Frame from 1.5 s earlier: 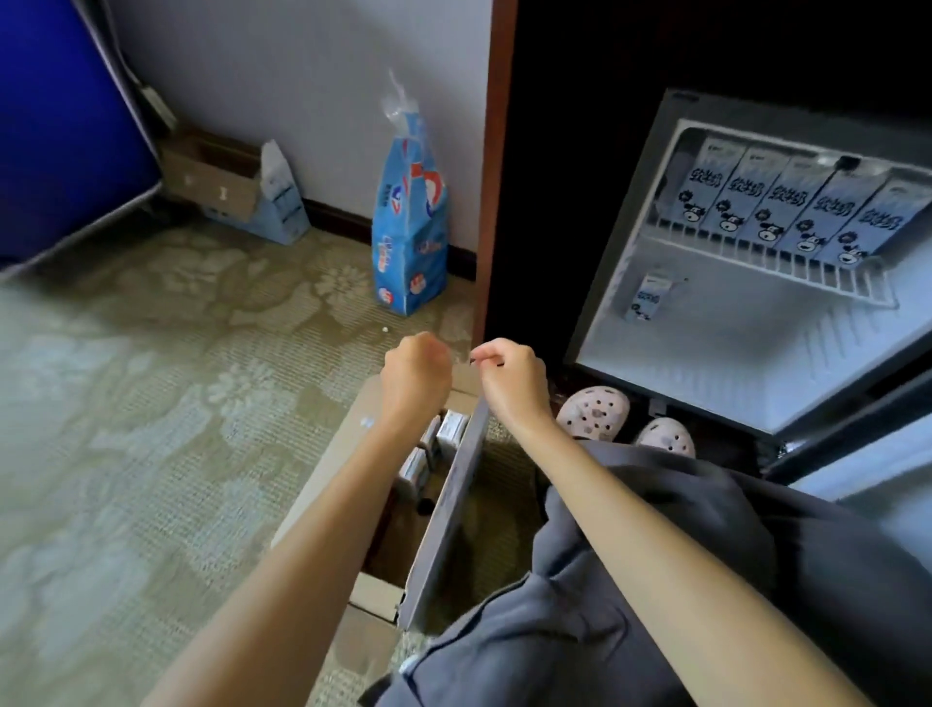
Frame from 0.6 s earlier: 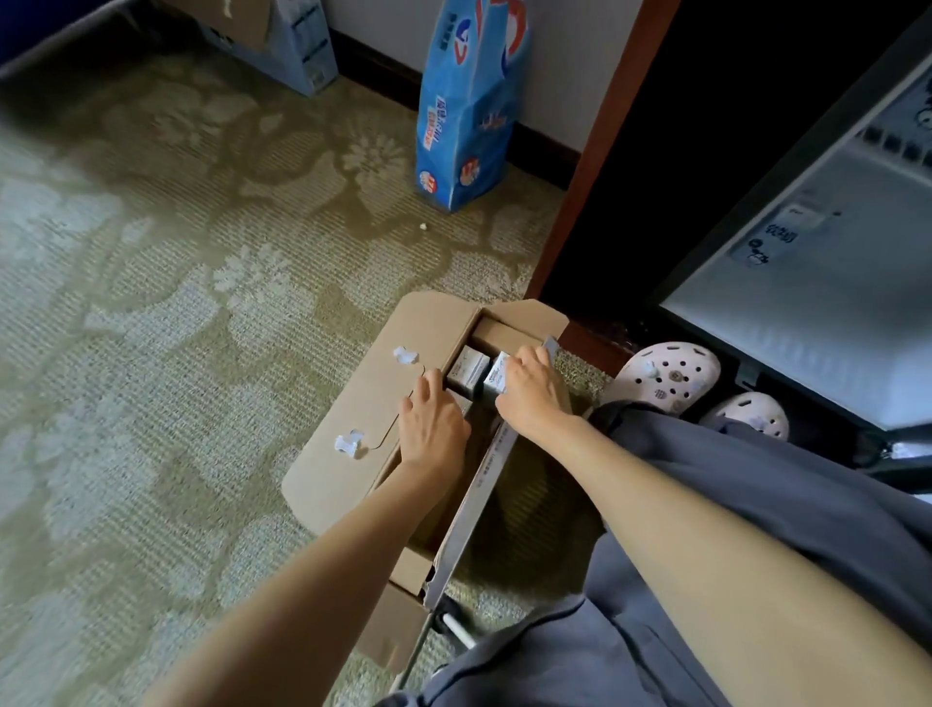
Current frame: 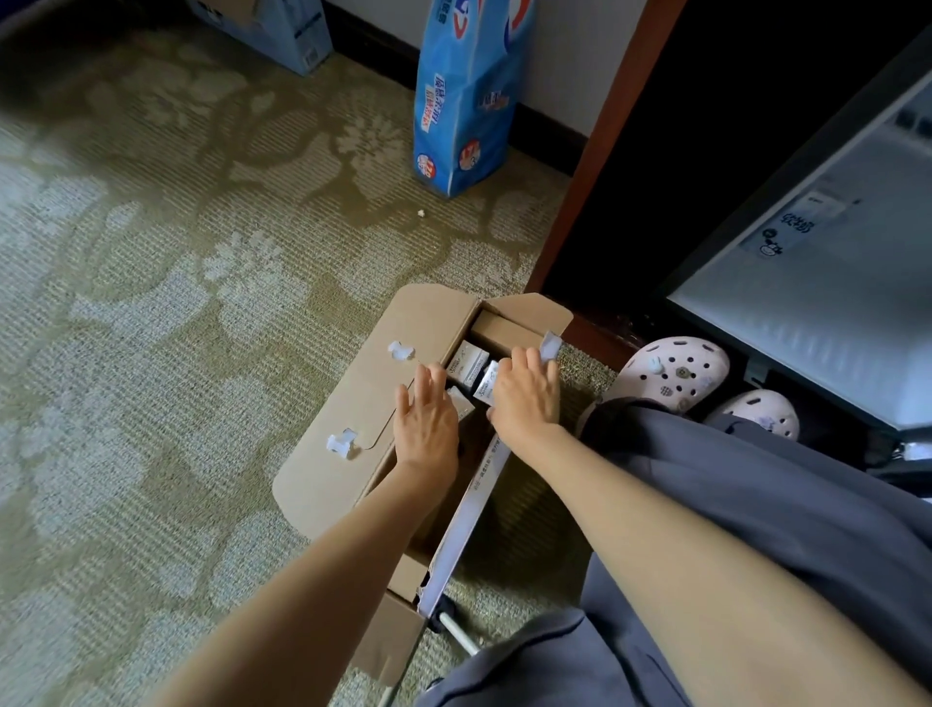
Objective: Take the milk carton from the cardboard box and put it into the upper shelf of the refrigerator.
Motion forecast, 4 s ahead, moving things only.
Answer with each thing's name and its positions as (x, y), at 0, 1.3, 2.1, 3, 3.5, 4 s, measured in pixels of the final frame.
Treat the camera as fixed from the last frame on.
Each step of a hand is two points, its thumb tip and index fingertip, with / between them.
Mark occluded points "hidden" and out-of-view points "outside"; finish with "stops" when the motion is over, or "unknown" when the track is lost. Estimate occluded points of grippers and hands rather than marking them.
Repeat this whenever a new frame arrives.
blue and white milk carton: (488, 383) outside (857, 279) (851, 237) (838, 232) (833, 235)
blue and white milk carton: (459, 404) (815, 257) (808, 266) (794, 259) (789, 258) (841, 277)
left hand: (449, 426)/(440, 391) (807, 244)/(802, 183) (808, 256)/(809, 232) (808, 250)/(797, 228) (807, 248)/(797, 226) (851, 263)/(853, 244)
right hand: (486, 390)/(501, 361) (923, 252)/outside (852, 259)/(883, 274) (815, 249)/(851, 246) (807, 244)/(834, 234) (812, 275)/(833, 270)

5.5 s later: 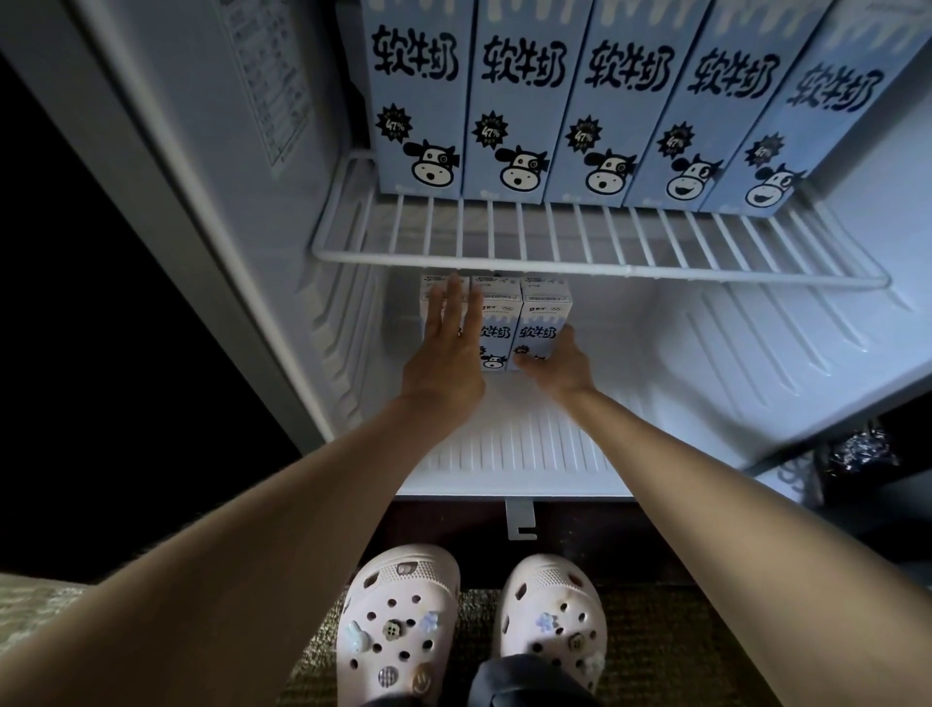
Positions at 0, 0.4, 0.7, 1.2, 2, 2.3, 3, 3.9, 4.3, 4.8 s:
blue and white milk carton: hidden hidden hidden hidden outside outside hidden (594, 430) (603, 389) (600, 338)
left hand: (464, 356)/(472, 270) (452, 363)/(456, 272) (336, 428)/(372, 378) unknown
right hand: (517, 355)/(548, 334) (518, 376)/(511, 381) (479, 406)/(458, 398) unknown

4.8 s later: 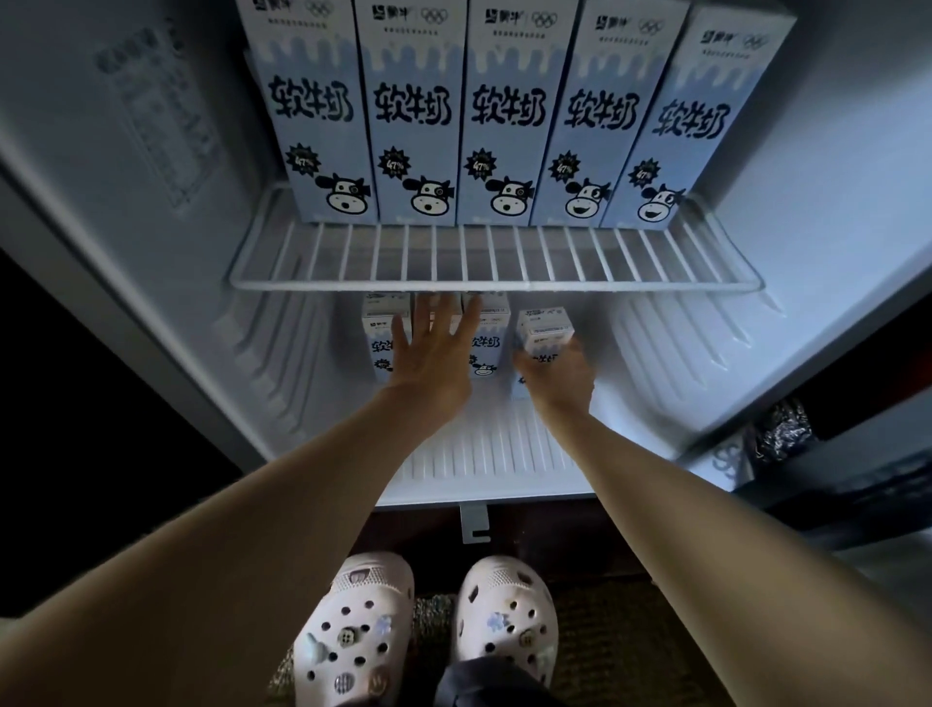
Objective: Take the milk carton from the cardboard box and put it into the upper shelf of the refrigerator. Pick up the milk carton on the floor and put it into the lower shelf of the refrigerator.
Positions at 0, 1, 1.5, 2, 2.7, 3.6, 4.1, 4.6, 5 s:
blue and white milk carton: (542, 344) (528, 327) (528, 331) (526, 331) (528, 347) stops
left hand: (454, 366)/(472, 278) (449, 356)/(475, 282) (453, 358)/(473, 281) (451, 362)/(473, 282) (461, 428)/(482, 346) unknown
right hand: (513, 347)/(543, 339) (507, 356)/(531, 331) (535, 344)/(526, 305) (536, 319)/(523, 304) (593, 398)/(592, 348) unknown

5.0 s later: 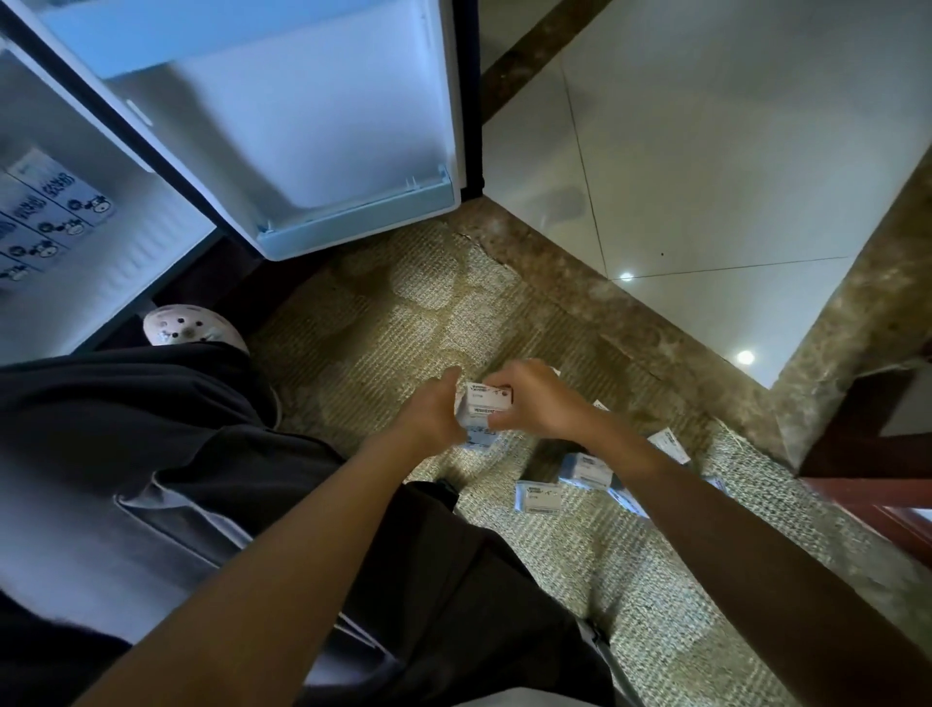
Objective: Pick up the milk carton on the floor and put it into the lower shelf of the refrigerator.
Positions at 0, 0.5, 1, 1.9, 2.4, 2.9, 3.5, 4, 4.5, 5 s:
blue and white milk carton: (482, 411) (424, 383) (417, 382) (202, 236) outside outside outside outside outside outside
blue and white milk carton: (482, 403) (482, 403) (471, 404) (283, 229) outside outside outside outside outside outside
left hand: (459, 436)/(460, 371) (429, 396)/(412, 379) (416, 396)/(395, 380) (220, 244)/(162, 216) outside outside outside outside outside outside
right hand: (486, 420)/(485, 405) (475, 370)/(467, 356) (477, 413)/(481, 385) (271, 219)/(289, 217) outside outside outside outside outside outside

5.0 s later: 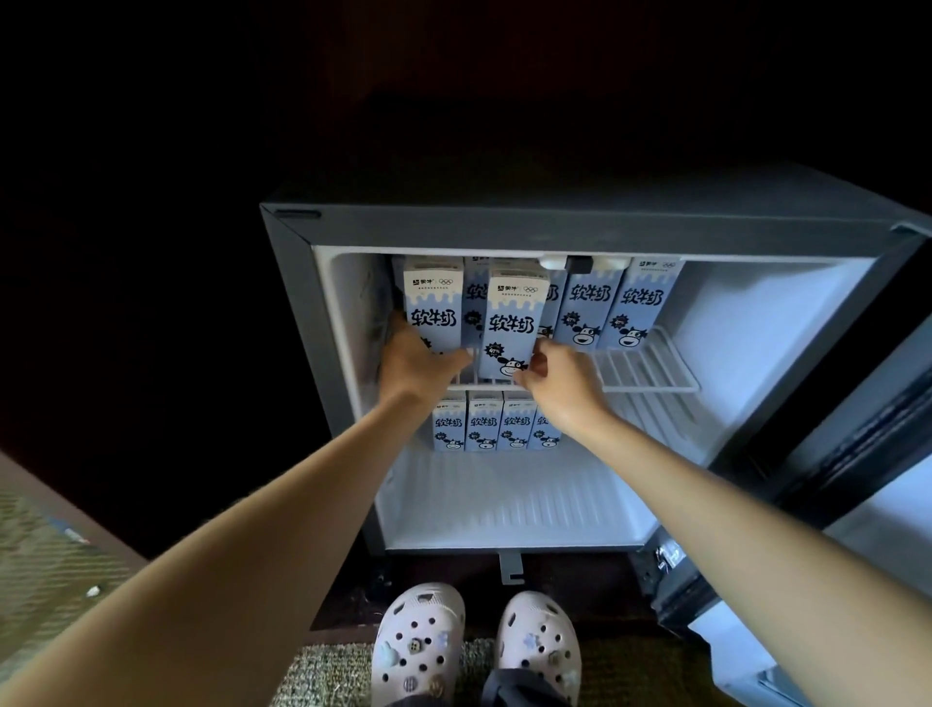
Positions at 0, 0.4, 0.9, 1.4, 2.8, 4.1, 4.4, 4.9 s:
blue and white milk carton: (511, 324) (508, 321) (491, 317) (492, 316) hidden hidden hidden hidden
left hand: (473, 350)/(439, 341) (463, 374)/(436, 332) (459, 373)/(434, 325) (449, 375)/(421, 324) unknown
right hand: (513, 369)/(520, 358) (498, 367)/(516, 374) stops

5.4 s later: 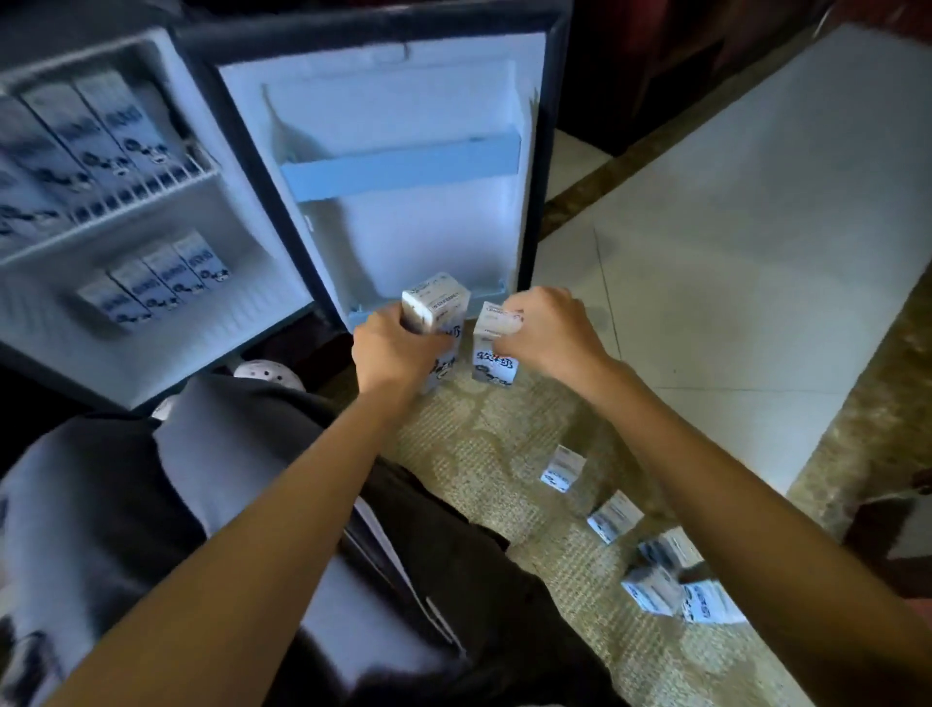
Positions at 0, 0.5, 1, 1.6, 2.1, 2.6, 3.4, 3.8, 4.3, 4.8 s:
blue and white milk carton: (437, 324) (90, 183) outside outside (29, 239) (49, 233) (93, 155) (94, 128) (93, 144) (96, 146)
blue and white milk carton: (497, 344) (196, 187) (36, 160) (42, 164) (68, 171) (69, 171) (15, 150) stops
left hand: (454, 336)/(428, 323) (146, 228)/(85, 213) (9, 250)/outside (35, 251)/outside (61, 264)/(35, 254) (74, 253)/(58, 235) (116, 175)/(93, 170) (61, 209)/(69, 203) (62, 222)/(66, 205) (81, 232)/(77, 206)
right hand: (498, 341)/(509, 339) (190, 176)/(205, 178) (37, 156)/(38, 134) (27, 150)/(33, 132) (78, 188)/(81, 169) (109, 191)/(102, 171) (114, 208)/(138, 187) (107, 177)/(135, 161) (113, 193)/(136, 162) (124, 195)/(141, 174)

